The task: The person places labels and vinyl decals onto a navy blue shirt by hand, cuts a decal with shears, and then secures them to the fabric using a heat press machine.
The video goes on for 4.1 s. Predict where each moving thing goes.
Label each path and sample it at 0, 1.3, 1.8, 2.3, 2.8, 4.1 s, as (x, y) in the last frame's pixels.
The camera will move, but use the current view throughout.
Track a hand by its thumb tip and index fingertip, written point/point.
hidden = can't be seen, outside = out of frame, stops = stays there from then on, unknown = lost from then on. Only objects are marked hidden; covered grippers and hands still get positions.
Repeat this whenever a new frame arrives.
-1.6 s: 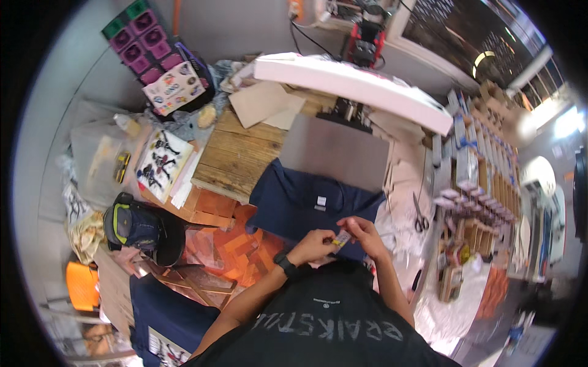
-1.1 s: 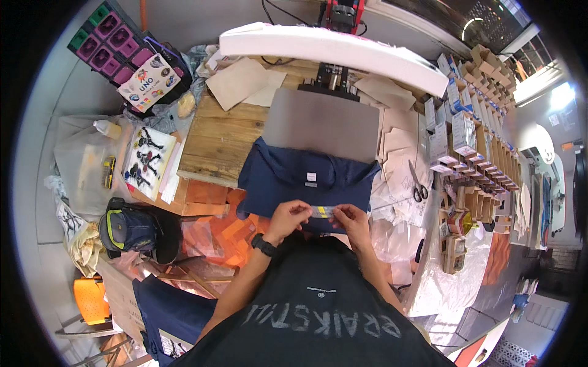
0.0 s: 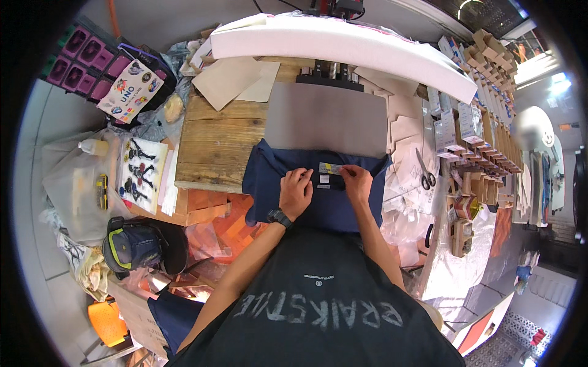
navy blue t-shirt: (317, 191) (317, 191) (317, 191) (317, 191) (317, 191) (322, 176)
small gray and yellow label decal: (331, 169) (327, 174) (327, 173) (328, 173) (327, 173) (330, 152)
right hand: (341, 168)/(345, 166) (338, 189)/(341, 175) (339, 189)/(341, 176) (339, 189)/(341, 176) (341, 187)/(342, 176) (351, 167)/(353, 155)

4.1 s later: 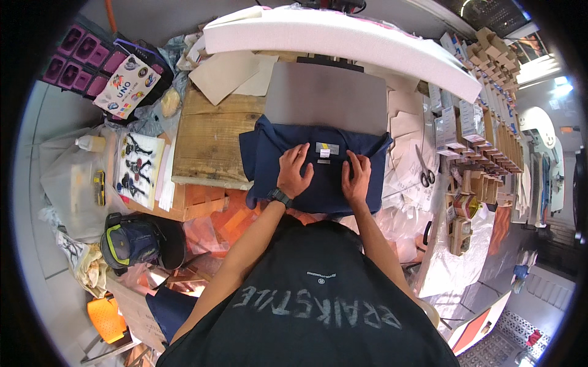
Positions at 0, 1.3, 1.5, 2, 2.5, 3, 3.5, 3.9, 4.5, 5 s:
navy blue t-shirt: (319, 172) (380, 183) stops
red and white heat press: (342, 35) (346, 47) (325, 78) (321, 75) (327, 79) (325, 87) (323, 83) (327, 78) (330, 91) (332, 89)
left hand: (310, 166)/(308, 145) (309, 168)/(310, 174) (305, 171)/(306, 174) (380, 130)/(366, 121) (352, 159)/(352, 152) (377, 123)/(369, 128) (375, 135)/(363, 135) (345, 165)/(348, 157) (358, 140)/(354, 137) (404, 119)/(401, 119)

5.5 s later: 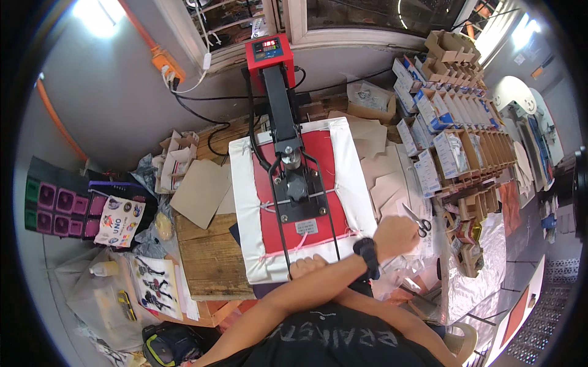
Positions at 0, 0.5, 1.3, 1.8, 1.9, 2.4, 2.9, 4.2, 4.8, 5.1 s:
left hand: (414, 234)/(407, 236) (398, 242)/(393, 238) (397, 263)/(393, 257) (398, 265)/(394, 259) (398, 264)/(396, 258) (399, 265)/(396, 259) (400, 266)/(396, 259) (398, 266)/(397, 259) (398, 265)/(395, 258) (395, 259)/(396, 255)
right hand: (292, 278)/(299, 276) (287, 272)/(294, 268) (283, 285)/(292, 273) (285, 285)/(293, 276) (284, 285)/(293, 276) (283, 282)/(290, 273) (283, 279)/(291, 274) (283, 282)/(291, 275) stops

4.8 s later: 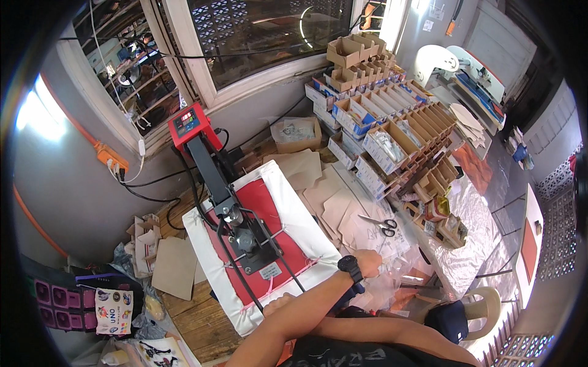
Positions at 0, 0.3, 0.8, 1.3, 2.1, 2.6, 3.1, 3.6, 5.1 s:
navy blue t-shirt: (348, 296) (348, 296) (348, 296) (348, 296) (348, 296) (303, 307) (297, 305) (305, 312) (300, 304)
small gray and yellow label decal: hidden hidden hidden hidden hidden hidden (292, 294) (298, 298) (280, 284)
red and white heat press: (254, 246) (254, 246) (254, 244) (256, 242) (278, 266) (225, 264) stops
left hand: (376, 273)/(371, 268) (370, 269)/(370, 265) (374, 272)/(367, 267) (373, 273)/(366, 269) (428, 339)/(418, 332) (314, 327)/(304, 310) (294, 316)/(285, 307) (282, 311)/(279, 310) (239, 303)/(232, 304)
right hand: (269, 327)/(274, 318) (268, 330)/(273, 321) (268, 329)/(273, 321) (267, 325)/(271, 319) (244, 344)/(243, 335) (318, 319)/(316, 315) (316, 312)/(312, 309) (322, 307)/(323, 302) (326, 254)/(323, 246)

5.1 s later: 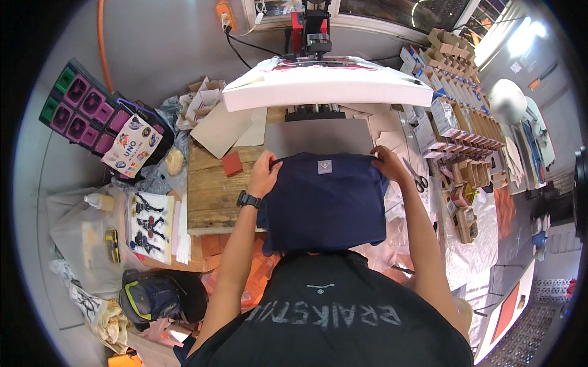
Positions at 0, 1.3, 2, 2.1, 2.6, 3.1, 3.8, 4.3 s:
navy blue t-shirt: (325, 202) (323, 287) (258, 326) (236, 343) (306, 331) (337, 331) (352, 313) (375, 303)
small gray and yellow label decal: (324, 167) (188, 236) hidden hidden hidden hidden hidden hidden
left hand: (280, 164)/(273, 162) (90, 153)/(87, 155) (112, 237)/(116, 238) (78, 235)/(83, 236) (280, 323)/(285, 313) (304, 349)/(292, 355) (312, 327)/(317, 314) (354, 299)/(363, 288)
right hand: (372, 163)/(372, 157) outside/(437, 342) outside outside (336, 351)/(322, 354) (381, 332)/(380, 319) (430, 304)/(432, 302) (456, 322)/(463, 301)

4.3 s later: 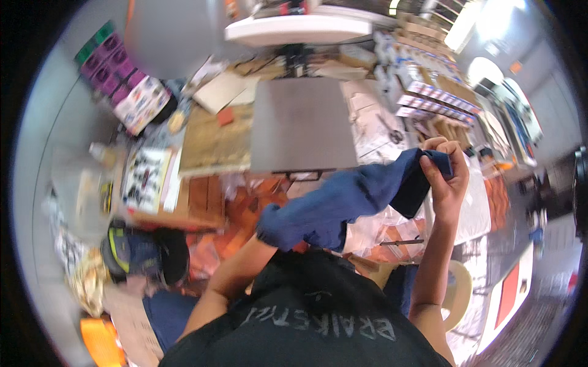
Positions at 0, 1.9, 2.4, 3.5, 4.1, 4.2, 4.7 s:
navy blue t-shirt: (345, 200) (175, 100) (262, 129) (263, 120) (265, 131) stops
left hand: (323, 200)/(333, 194) (90, 121)/(114, 107) (230, 120)/(237, 119) (267, 95)/(265, 93) (245, 104)/(245, 101) (244, 101)/(245, 97) (268, 99)/(266, 99)
right hand: (427, 163)/(429, 152) (251, 45)/(251, 61) (324, 117)/(319, 128) (316, 92)/(321, 94) (315, 101)/(317, 96) (315, 94)/(316, 87) (324, 104)/(332, 103)

